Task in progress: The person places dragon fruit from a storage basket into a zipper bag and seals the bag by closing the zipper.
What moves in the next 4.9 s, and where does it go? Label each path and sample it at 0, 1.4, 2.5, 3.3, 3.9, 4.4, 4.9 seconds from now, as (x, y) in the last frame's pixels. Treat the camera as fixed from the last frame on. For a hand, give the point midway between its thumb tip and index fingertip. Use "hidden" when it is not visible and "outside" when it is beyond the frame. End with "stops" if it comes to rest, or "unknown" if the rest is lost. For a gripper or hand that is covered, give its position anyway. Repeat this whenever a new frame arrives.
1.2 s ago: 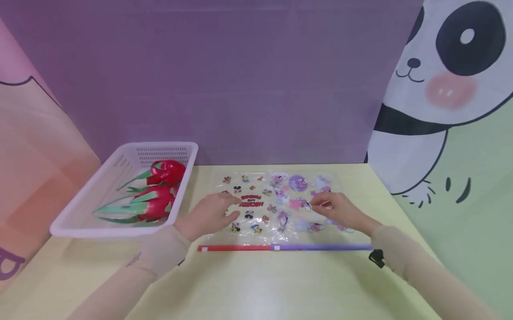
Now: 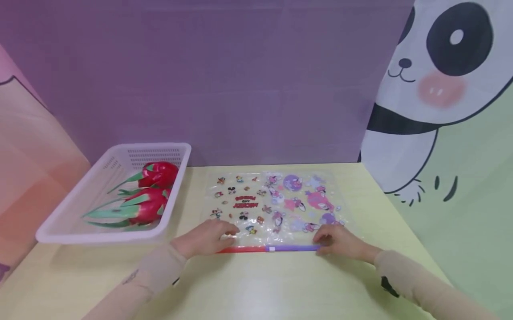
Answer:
clear zipper bag with purple seal: (306, 211) (302, 210) (292, 203) (280, 173) (270, 172) (272, 182) (271, 183)
left hand: (239, 237) (239, 228) (270, 203) (245, 174) (229, 178) (244, 183) (245, 188)
right hand: (316, 248) (313, 233) (276, 209) (307, 164) (306, 165) (291, 170) (284, 166)

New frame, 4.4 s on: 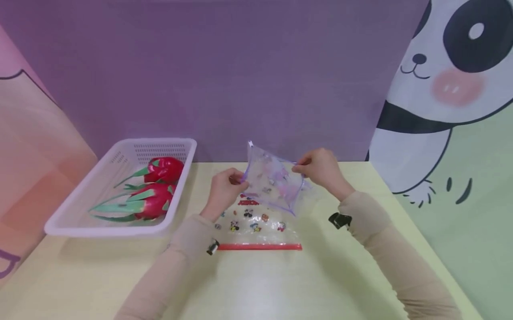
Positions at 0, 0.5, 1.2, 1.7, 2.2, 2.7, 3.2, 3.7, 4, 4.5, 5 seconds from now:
clear zipper bag with purple seal: (277, 180) (275, 182) (281, 188) (283, 188) (283, 187) (283, 187) (284, 188) (283, 189) stops
left hand: (249, 181) (249, 186) (250, 196) (233, 213) (178, 206) (147, 201) (151, 201) (152, 199) (154, 201) stops

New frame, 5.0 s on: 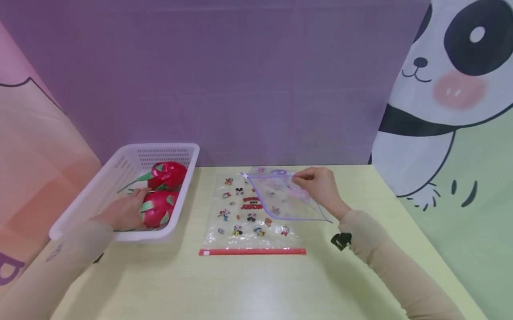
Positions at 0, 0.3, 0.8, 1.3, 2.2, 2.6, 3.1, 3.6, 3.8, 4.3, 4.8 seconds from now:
red dragon fruit with green leaves: (156, 209) (157, 209) (153, 203) (151, 195) (156, 177) (173, 178) (197, 191) (231, 204) (242, 208) (258, 207) (263, 206)
left hand: (155, 208) (155, 208) (149, 206) (146, 197) (149, 179) (166, 179) (190, 190) (224, 204) (236, 207) (251, 206) (255, 204)
right hand: (294, 179) (294, 178) (294, 177) (294, 176) (296, 176) (296, 177) (294, 177) (292, 177) (290, 178) (286, 180) (283, 180)

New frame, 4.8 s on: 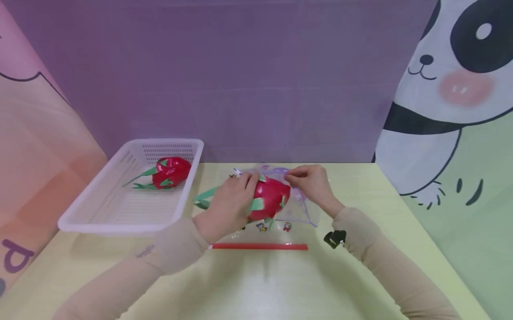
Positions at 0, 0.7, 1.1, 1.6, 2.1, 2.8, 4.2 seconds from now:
clear zipper bag with purple seal: (297, 197) (297, 199) (294, 198) (293, 198) (291, 207) (284, 207) (283, 206)
red dragon fruit with green leaves: (266, 197) (265, 200) (262, 192) (267, 196) (276, 210) (272, 220) (279, 216)
left hand: (258, 199) (258, 197) (255, 191) (265, 195) (276, 208) (265, 215) (254, 198)

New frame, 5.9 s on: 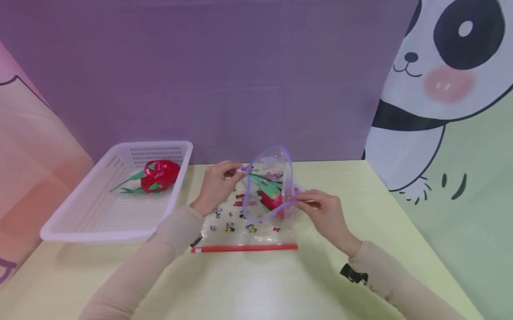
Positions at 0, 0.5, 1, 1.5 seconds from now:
clear zipper bag with purple seal: (271, 185) (278, 179) (284, 165) (285, 156)
red dragon fruit with green leaves: (273, 198) (286, 194) (288, 183) (286, 177)
left hand: (246, 170) (239, 164) (240, 144) (244, 125)
right hand: (296, 200) (316, 174) (333, 141) (338, 122)

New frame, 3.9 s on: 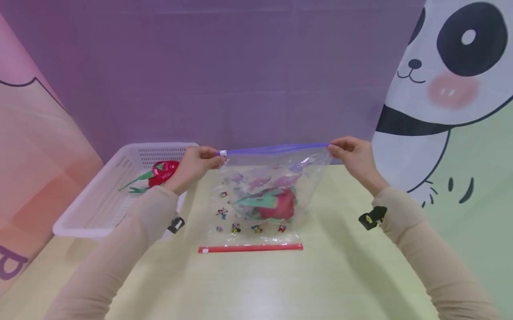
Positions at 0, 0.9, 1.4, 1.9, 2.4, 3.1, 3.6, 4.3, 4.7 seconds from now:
clear zipper bag with purple seal: (273, 180) (273, 190) stops
right hand: (330, 146) (245, 153) (224, 161) (226, 162) (233, 161) (243, 161) (240, 164) (246, 165) (248, 164)

